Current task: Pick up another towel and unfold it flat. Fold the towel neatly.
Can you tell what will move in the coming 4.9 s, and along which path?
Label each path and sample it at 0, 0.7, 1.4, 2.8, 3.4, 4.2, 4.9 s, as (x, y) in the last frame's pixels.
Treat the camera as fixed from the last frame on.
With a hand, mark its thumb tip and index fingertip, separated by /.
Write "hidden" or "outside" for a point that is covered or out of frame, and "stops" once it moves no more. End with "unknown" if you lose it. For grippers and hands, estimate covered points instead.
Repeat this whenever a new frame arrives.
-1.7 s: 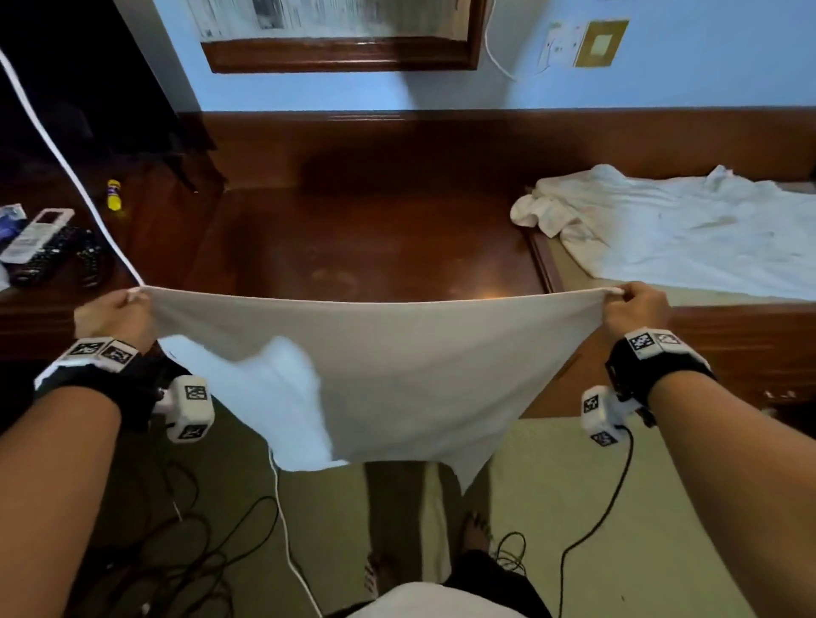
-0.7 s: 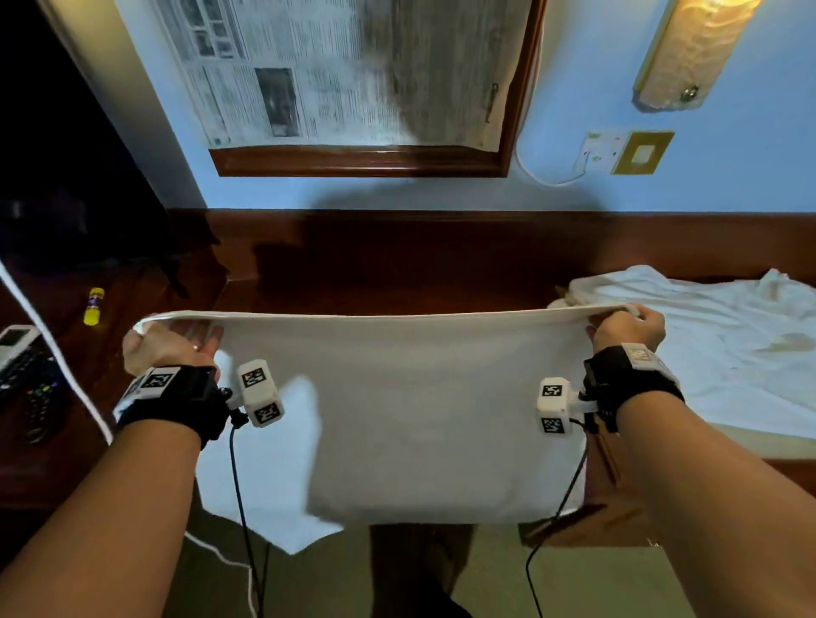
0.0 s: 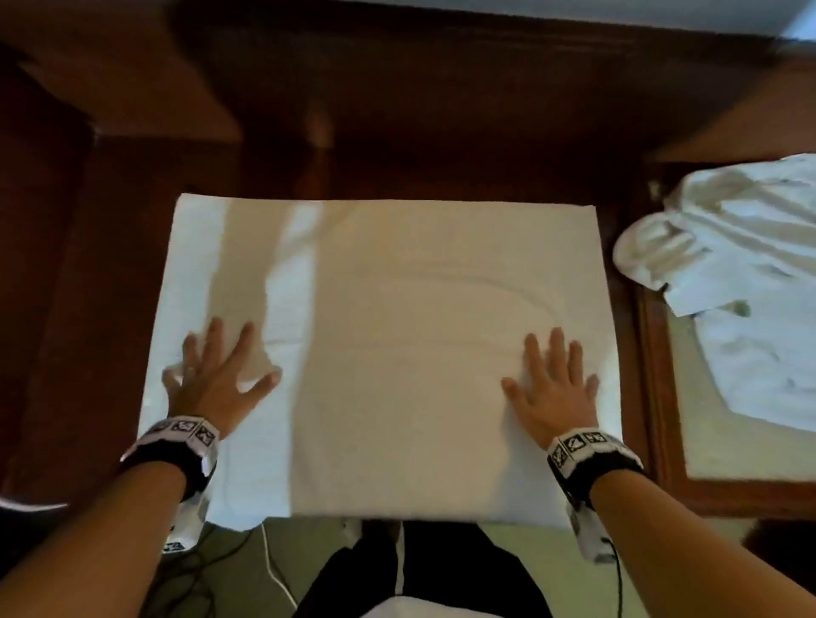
white hotel towel with gold lettering: (383, 357) (377, 326) (381, 329) (367, 345) (358, 344) (359, 350) (372, 391)
left hand: (279, 378)/(252, 327) (290, 387)/(262, 335) (310, 397)/(281, 341) (321, 479)/(295, 422) (328, 474)/(299, 418) (315, 529)/(282, 437) (165, 531)/(175, 554)
right hand: (509, 378)/(532, 338) (496, 393)/(521, 347) (498, 393)/(522, 346) (604, 476)/(612, 476) (613, 479)/(611, 488) (483, 523)/(489, 453) (564, 534)/(557, 528)

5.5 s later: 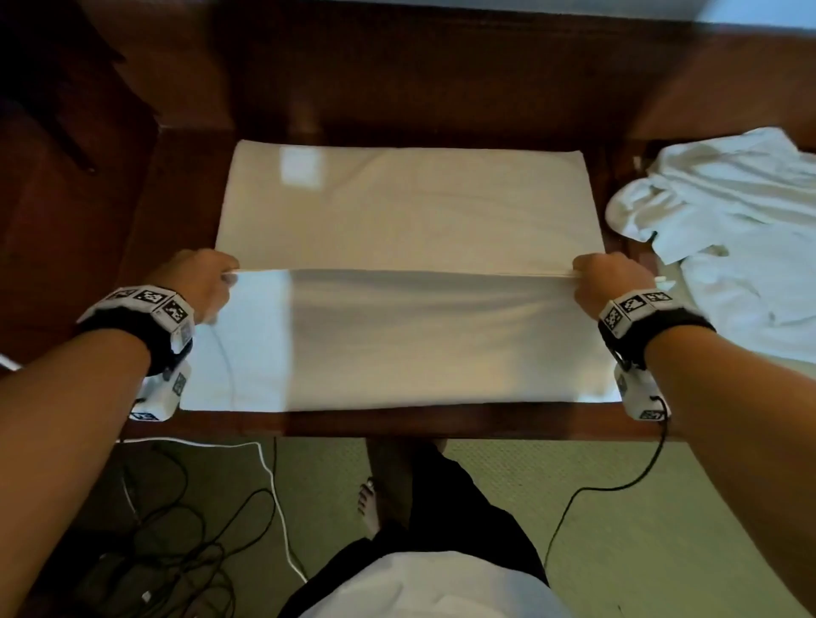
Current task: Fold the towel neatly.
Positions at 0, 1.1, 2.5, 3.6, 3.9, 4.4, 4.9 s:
white hotel towel with gold lettering: (404, 280) (409, 280) (411, 296) (411, 290) (414, 261) (416, 316) (409, 325)
left hand: (215, 280)/(221, 292) (374, 368)/(357, 324) (303, 349)/(288, 313) (299, 199)/(303, 186) (298, 153)/(293, 148) (268, 292)/(264, 276) (293, 382)/(308, 346)
right hand: (595, 286)/(583, 286) (389, 365)/(396, 321) (447, 360)/(448, 312) (525, 192)/(524, 173) (542, 151)/(544, 142) (577, 276)/(581, 271) (586, 381)/(568, 344)

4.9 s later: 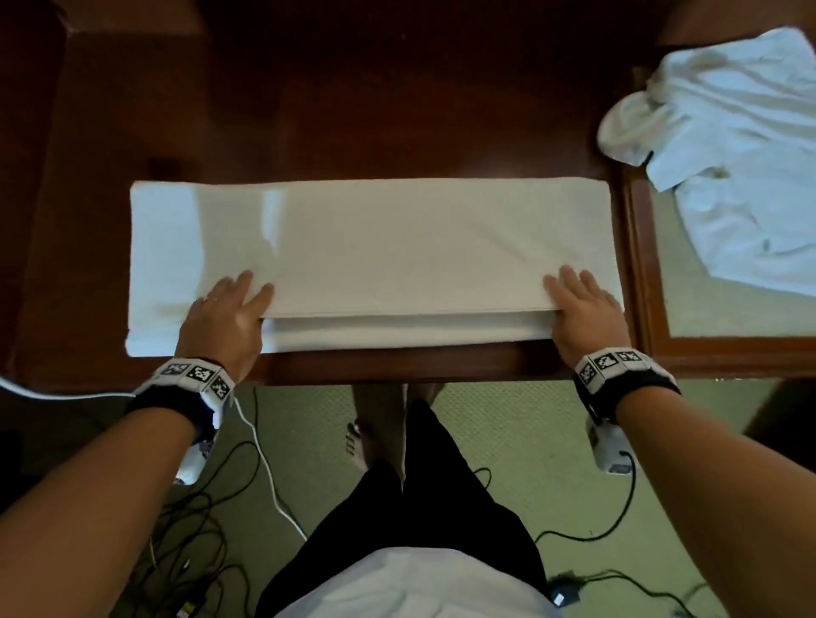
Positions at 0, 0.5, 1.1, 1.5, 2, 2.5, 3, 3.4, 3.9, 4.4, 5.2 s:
white hotel towel with gold lettering: (376, 264) (378, 278) (381, 264) (382, 268) (365, 272) (357, 272) (351, 272) (397, 246) (484, 142) (441, 214) (446, 218)
left hand: (249, 329)/(263, 290) (257, 372)/(271, 331) (204, 345)/(205, 299) (204, 338)/(192, 308) (221, 297)/(181, 263) (344, 302)/(319, 259) (339, 293)/(312, 250) (330, 279)/(315, 242) (346, 269)/(336, 271) (331, 265)/(337, 243) (316, 286)/(336, 271)
right hand: (567, 320)/(550, 280) (573, 351)/(558, 308) (493, 338)/(474, 299) (446, 325)/(446, 305) (381, 326)/(400, 289) (507, 278)/(520, 235) (576, 279)/(597, 277) (611, 173)/(624, 172) outside (424, 343)/(418, 305) (458, 351)/(455, 332)

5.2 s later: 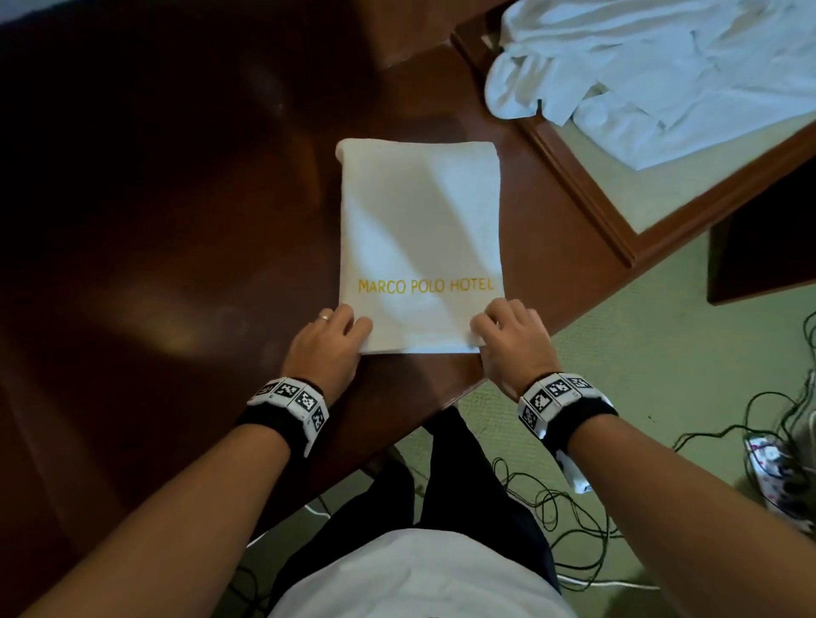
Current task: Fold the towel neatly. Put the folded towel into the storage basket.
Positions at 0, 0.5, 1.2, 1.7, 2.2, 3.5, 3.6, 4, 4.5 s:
white hotel towel with gold lettering: (421, 245) (422, 240) (416, 224) (415, 237) (406, 259) outside outside outside outside
left hand: (342, 364)/(353, 341) (404, 313)/(392, 261) (392, 216)/(381, 172) (352, 271)/(342, 233) (372, 296)/(338, 299) outside outside outside outside
right hand: (493, 346)/(483, 333) (446, 305)/(449, 268) (443, 209)/(448, 173) (470, 285)/(483, 254) (434, 299)/(465, 300) outside outside outside outside

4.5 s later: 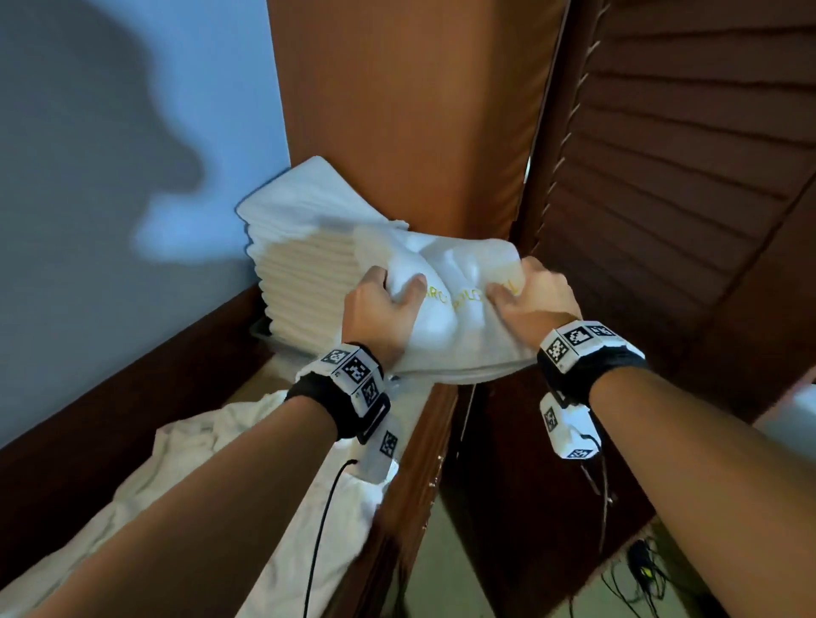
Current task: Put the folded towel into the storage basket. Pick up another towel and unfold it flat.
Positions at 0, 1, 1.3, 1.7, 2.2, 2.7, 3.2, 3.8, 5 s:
white hotel towel with gold lettering: (446, 303) (326, 184) (327, 191) (323, 191) (317, 203) (323, 196) (287, 194) stops
white hotel towel with gold lettering: (179, 491) (179, 491) (179, 491) (179, 491) (179, 491) (179, 491) (179, 491) (177, 607) outside
left hand: (418, 273)/(390, 300) (345, 196)/(319, 212) (346, 207)/(326, 218) (317, 187)/(292, 177) (300, 216)/(279, 208) (298, 219)/(281, 212) (151, 416)/(134, 436) outside unknown
right hand: (492, 282)/(517, 278) (368, 197)/(364, 194) (373, 201)/(369, 200) (338, 195)/(334, 193) (323, 227)/(321, 214) (336, 230)/(340, 214) (308, 308)/(311, 313) (214, 558)/(191, 552) unknown

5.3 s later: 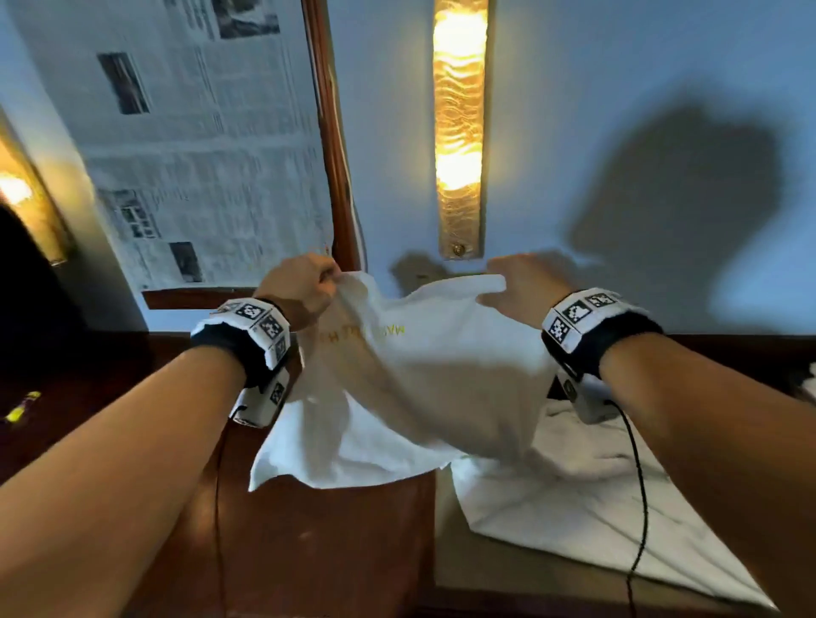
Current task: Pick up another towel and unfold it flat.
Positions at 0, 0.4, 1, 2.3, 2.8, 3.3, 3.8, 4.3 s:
white hotel towel with gold lettering: (421, 389) (427, 444) (417, 430) (456, 373) (395, 390) (363, 417) (376, 426) (407, 482)
left hand: (337, 289)/(339, 291) (366, 310)/(362, 328) (398, 311)/(391, 318) (420, 235)/(425, 258) (372, 250)/(354, 283) (390, 270)/(388, 306) (380, 265)/(384, 307) (421, 268)/(431, 315)
right hand: (482, 298)/(483, 280) (420, 321)/(426, 311) (400, 281)/(388, 279) (434, 240)/(453, 252) (498, 341)/(486, 334) (406, 321)/(417, 331) (470, 326)/(456, 323) (443, 347)/(463, 354)

